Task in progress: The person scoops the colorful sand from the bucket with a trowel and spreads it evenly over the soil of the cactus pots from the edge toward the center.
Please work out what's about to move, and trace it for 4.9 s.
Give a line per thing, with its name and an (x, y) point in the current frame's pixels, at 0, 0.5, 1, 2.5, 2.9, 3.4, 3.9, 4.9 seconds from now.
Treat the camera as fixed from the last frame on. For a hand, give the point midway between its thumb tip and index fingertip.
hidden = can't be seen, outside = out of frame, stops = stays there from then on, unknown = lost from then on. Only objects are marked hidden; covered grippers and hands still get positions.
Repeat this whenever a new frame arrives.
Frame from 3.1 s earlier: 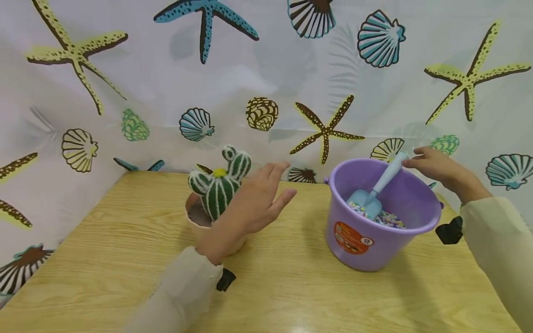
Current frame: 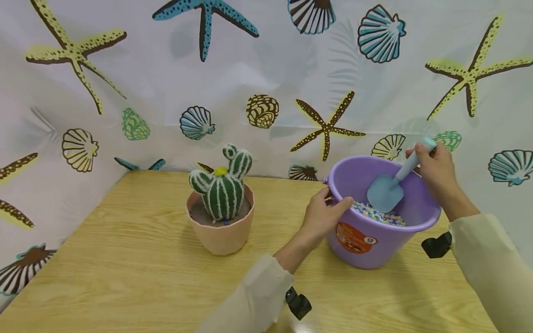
light blue plastic trowel: (400, 177) (397, 178) (390, 184) (385, 197) (383, 192) (387, 180) stops
right hand: (387, 145) (384, 149) (376, 154) (371, 164) (375, 162) (389, 154) (396, 151) (403, 156)

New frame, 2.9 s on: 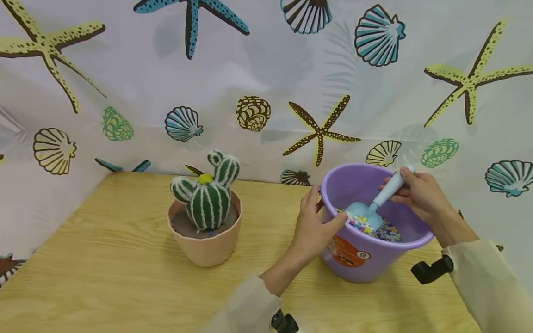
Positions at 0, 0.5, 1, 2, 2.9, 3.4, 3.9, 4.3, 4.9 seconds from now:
light blue plastic trowel: (378, 201) (382, 189) (387, 186) (384, 185) (370, 184) (352, 188) (334, 190) (324, 190) (313, 191)
left hand: (314, 193) (312, 193) (311, 193) (279, 194) (220, 206) (190, 212) (173, 203) (180, 201) (187, 209)
right hand: (369, 169) (385, 161) (392, 158) (399, 164) (394, 168) (376, 171) (360, 173) (350, 173) (339, 171)

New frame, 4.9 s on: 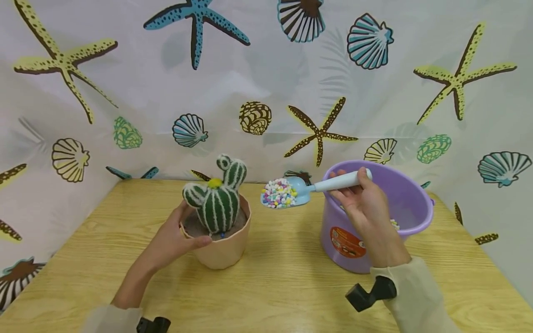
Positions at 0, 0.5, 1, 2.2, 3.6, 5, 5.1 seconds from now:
light blue plastic trowel: (315, 188) (309, 190) (303, 194) (288, 195) (283, 192) (328, 177) (332, 176)
left hand: (196, 209) (203, 216) (206, 219) (199, 220) (199, 220) (199, 233) (203, 235)
right hand: (337, 168) (330, 168) (322, 169) (298, 163) (284, 157) (334, 139) (337, 137)

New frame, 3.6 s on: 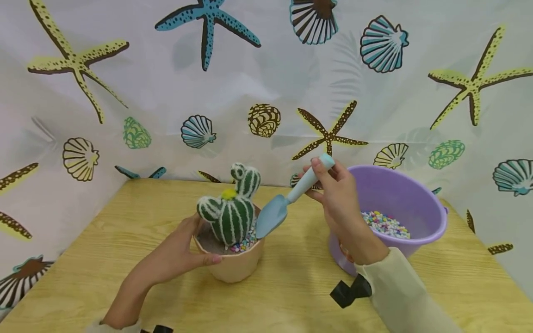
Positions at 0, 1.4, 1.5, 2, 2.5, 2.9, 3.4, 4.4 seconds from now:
light blue plastic trowel: (292, 196) (339, 182) (343, 181) (361, 175) (388, 170) (397, 177) (397, 184) (407, 187)
left hand: (206, 222) (207, 235) (211, 238) (238, 243) (268, 235) (285, 221) (299, 208) (325, 195)
right hand: (294, 160) (345, 143) (349, 142) (371, 138) (400, 134) (406, 141) (397, 149) (395, 151)

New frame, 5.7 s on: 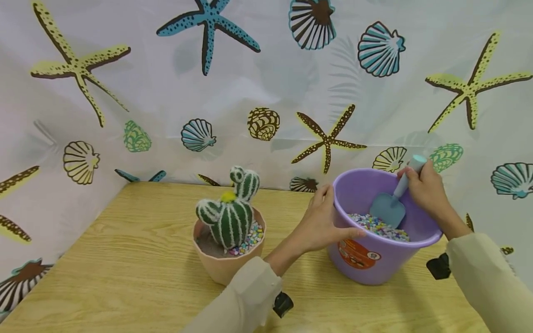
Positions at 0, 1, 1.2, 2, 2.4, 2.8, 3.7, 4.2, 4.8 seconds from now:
light blue plastic trowel: (397, 194) (389, 211) (388, 211) (389, 208) (387, 204) (384, 208) (394, 194) stops
right hand: (379, 166) (366, 178) (364, 178) (372, 173) (376, 171) (370, 175) (396, 166) (408, 165) (404, 169)

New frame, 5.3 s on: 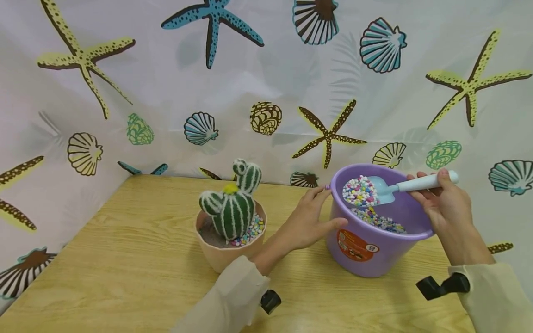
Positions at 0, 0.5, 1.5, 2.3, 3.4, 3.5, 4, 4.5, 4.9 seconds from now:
light blue plastic trowel: (398, 188) (392, 189) (371, 195) (346, 200) (311, 210) (309, 211) (300, 216) (290, 220) (289, 219)
left hand: (319, 199) (312, 202) (290, 202) (258, 214) (203, 216) (200, 215) (196, 207) (207, 217) (201, 219)
right hand: (407, 168) (407, 172) (392, 179) (367, 182) (332, 189) (330, 189) (322, 193) (312, 195) (308, 195)

